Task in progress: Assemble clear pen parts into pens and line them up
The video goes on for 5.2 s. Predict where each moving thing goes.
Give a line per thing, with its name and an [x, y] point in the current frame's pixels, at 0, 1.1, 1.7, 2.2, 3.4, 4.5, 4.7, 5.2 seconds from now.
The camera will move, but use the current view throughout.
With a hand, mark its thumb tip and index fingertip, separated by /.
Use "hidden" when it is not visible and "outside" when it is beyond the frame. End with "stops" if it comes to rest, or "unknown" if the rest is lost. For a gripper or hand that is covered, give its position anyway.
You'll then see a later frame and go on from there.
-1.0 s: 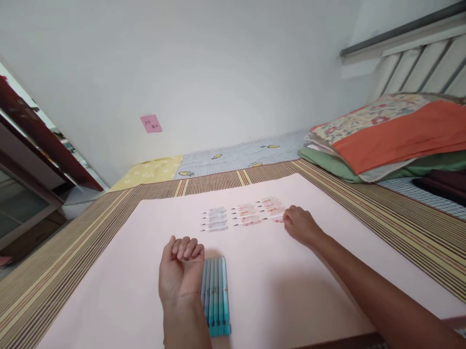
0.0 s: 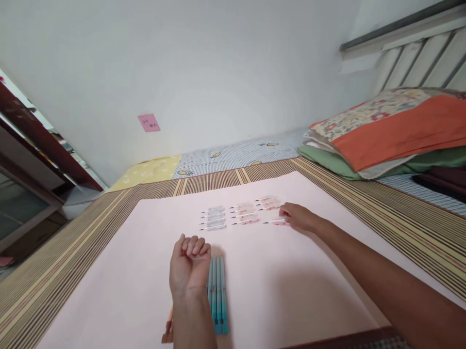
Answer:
white pen refill: [274, 222] [273, 222] [269, 215] [268, 213] [256, 225] [247, 226] [237, 221] [243, 224]
clear pen tip section: hidden hidden [240, 226] [242, 225] [243, 229] [238, 231] [229, 227] [233, 229]
left hand: [190, 235]/[182, 253] [237, 233]/[235, 225] [240, 229]/[234, 226] [236, 228]/[232, 225] [249, 229]/[244, 224] [238, 228]/[240, 229] [226, 231]/[229, 224] [229, 229]/[232, 229]
right hand: [288, 218]/[284, 219] [288, 217]/[286, 221] [279, 209]/[278, 210] [281, 206]/[278, 209] [270, 215]/[263, 220] [264, 218]/[255, 215] [296, 210]/[290, 206] [284, 225]/[284, 228]

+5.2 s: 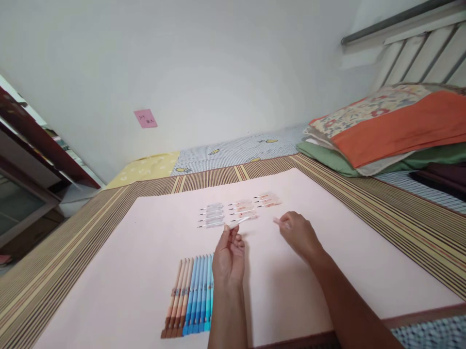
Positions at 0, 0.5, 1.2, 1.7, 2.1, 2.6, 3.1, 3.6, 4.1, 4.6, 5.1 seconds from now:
clear pink-patterned pen barrel: [280, 222] [276, 219] [274, 222] [267, 226] [266, 225] [266, 225] [266, 225] [267, 225] [264, 227] [259, 227] [254, 234]
white pen refill: [241, 221] [245, 222] [248, 225] [248, 227] hidden hidden hidden hidden hidden hidden hidden
clear pen tip section: [232, 226] [234, 226] [235, 227] [237, 228] [238, 226] [239, 226] [240, 226] [241, 226] [238, 224] [237, 226] [236, 228]
left hand: [227, 226]/[230, 226] [228, 224]/[230, 227] [230, 222]/[232, 229] [235, 223]/[236, 230] [236, 225]/[235, 220] [236, 224]/[236, 215] [233, 224]/[236, 216] [235, 223]/[239, 217] [242, 226]/[239, 216] [230, 222]/[232, 223] [229, 223]/[232, 224]
right hand: [282, 222]/[282, 225] [269, 220]/[268, 219] [268, 224]/[265, 222] [263, 227]/[257, 224] [263, 226]/[259, 224] [262, 226]/[259, 224] [263, 227]/[260, 225] [263, 228]/[261, 226] [263, 227]/[262, 227] [258, 238]/[251, 224] [261, 237]/[251, 232]

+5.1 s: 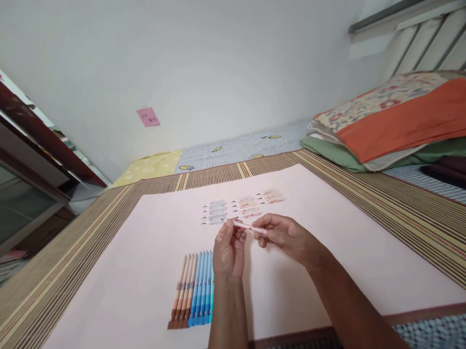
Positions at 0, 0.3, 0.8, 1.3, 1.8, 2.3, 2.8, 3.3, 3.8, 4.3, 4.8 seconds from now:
clear pink-patterned pen barrel: [257, 230] [255, 234] [250, 263] [246, 288] [235, 297] [234, 302] [232, 295] stops
clear pen tip section: [239, 224] [236, 225] [239, 231] [234, 261] [230, 264] stops
clear pink-patterned pen barrel: hidden hidden [252, 216] [252, 216] [252, 216] [252, 216] [252, 216] [252, 216] [250, 217] [251, 218] [253, 236]
white pen refill: hidden hidden [244, 216] [244, 216] [244, 216] [244, 216] [244, 216] [244, 216] [244, 214] [245, 215] [248, 233]
left hand: [232, 219]/[235, 220] [229, 219]/[232, 220] [241, 223]/[237, 235] [181, 228]/[183, 228] [186, 227]/[187, 227] [188, 227]/[188, 227] [192, 226]/[192, 226] [200, 224]/[200, 224] [198, 226]/[198, 225] [203, 225]/[203, 224] [212, 224]/[212, 223]
right hand: [263, 232]/[253, 228] [264, 239]/[253, 233] [244, 254]/[248, 252] [241, 283]/[233, 254] [238, 290]/[237, 285] [243, 307]/[237, 302] [249, 297]/[243, 293] [268, 225]/[262, 221] [263, 217]/[258, 221] [257, 222]/[253, 216] [264, 236]/[260, 235]

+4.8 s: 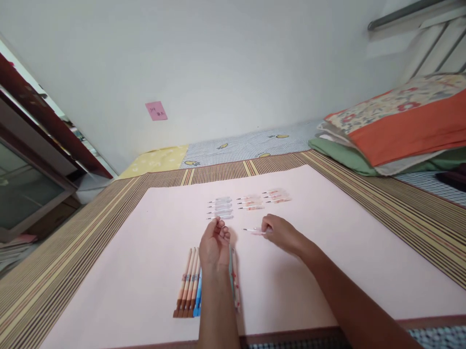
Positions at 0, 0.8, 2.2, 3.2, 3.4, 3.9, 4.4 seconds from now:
clear pink-patterned pen barrel: [259, 234] [269, 241] stops
white pen refill: [253, 230] [269, 224] [268, 208] [267, 213] [265, 213] [260, 216] [257, 217]
clear pen tip section: hidden [250, 231] [244, 220] stops
left hand: [218, 219]/[218, 218] [247, 220]/[245, 222] [237, 225]/[237, 219] [235, 224]/[236, 220] [237, 222]/[237, 219] [244, 218]/[240, 215] [246, 220]/[241, 214]
right hand: [269, 234]/[265, 233] [272, 227]/[274, 229] [283, 206]/[280, 207] [282, 205]/[281, 212] [279, 206]/[278, 213] [276, 208]/[272, 211] [272, 210]/[266, 212]

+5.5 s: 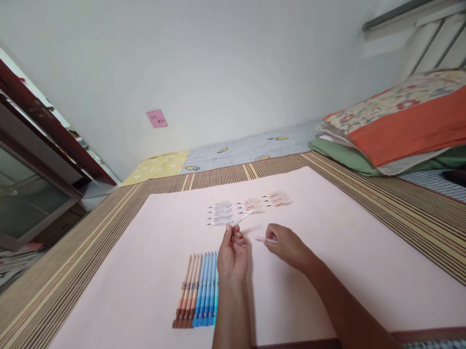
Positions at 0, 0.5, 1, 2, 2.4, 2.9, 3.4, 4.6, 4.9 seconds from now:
clear pink-patterned pen barrel: [267, 240] [279, 216] [280, 222] [274, 231] [275, 232] [273, 232] stops
white pen refill: [244, 217] [249, 219] [255, 225] hidden hidden hidden hidden hidden hidden
clear pen tip section: [234, 225] [237, 225] [241, 227] [249, 230] stops
left hand: [230, 227]/[232, 227] [232, 226]/[234, 227] [236, 223]/[237, 228] [246, 226]/[244, 225] [243, 223]/[245, 224] [253, 229]/[250, 220] [253, 230]/[247, 222] [250, 226]/[250, 221] [253, 229]/[250, 224]
right hand: [268, 241]/[270, 242] [276, 218]/[276, 215] [274, 225]/[274, 221] [266, 231]/[264, 235] [266, 232]/[266, 236] [268, 233]/[267, 237] [266, 232]/[264, 238] [266, 233]/[266, 238] [267, 233]/[266, 240]

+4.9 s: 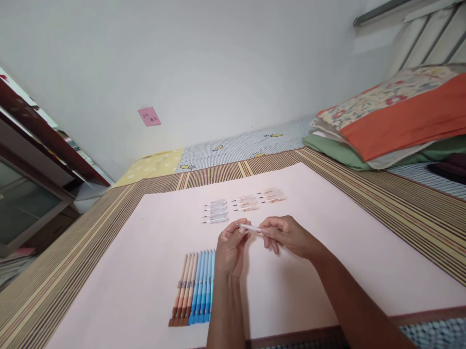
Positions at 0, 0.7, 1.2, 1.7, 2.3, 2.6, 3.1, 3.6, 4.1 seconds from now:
clear pink-patterned pen barrel: [264, 231] [264, 231] [264, 225] [261, 223] [271, 228] [269, 230] [271, 244] [255, 276] [245, 294]
clear pen tip section: [245, 227] [246, 227] [241, 225] [239, 223] [244, 225] [244, 226] [243, 229] [238, 247] [238, 262]
left hand: [247, 226]/[244, 221] [247, 225]/[245, 224] [235, 221]/[235, 223] [233, 221]/[233, 221] [237, 220]/[237, 223] [238, 221]/[238, 225] [239, 223]/[240, 226] [185, 223]/[190, 221] [182, 230]/[183, 227]
right hand: [260, 229]/[261, 237] [259, 233]/[261, 239] [271, 212]/[258, 217] [271, 222]/[261, 221] [289, 226]/[269, 225] [285, 232]/[269, 227] [277, 236]/[262, 236] [243, 267]/[250, 263] [239, 281]/[233, 252]

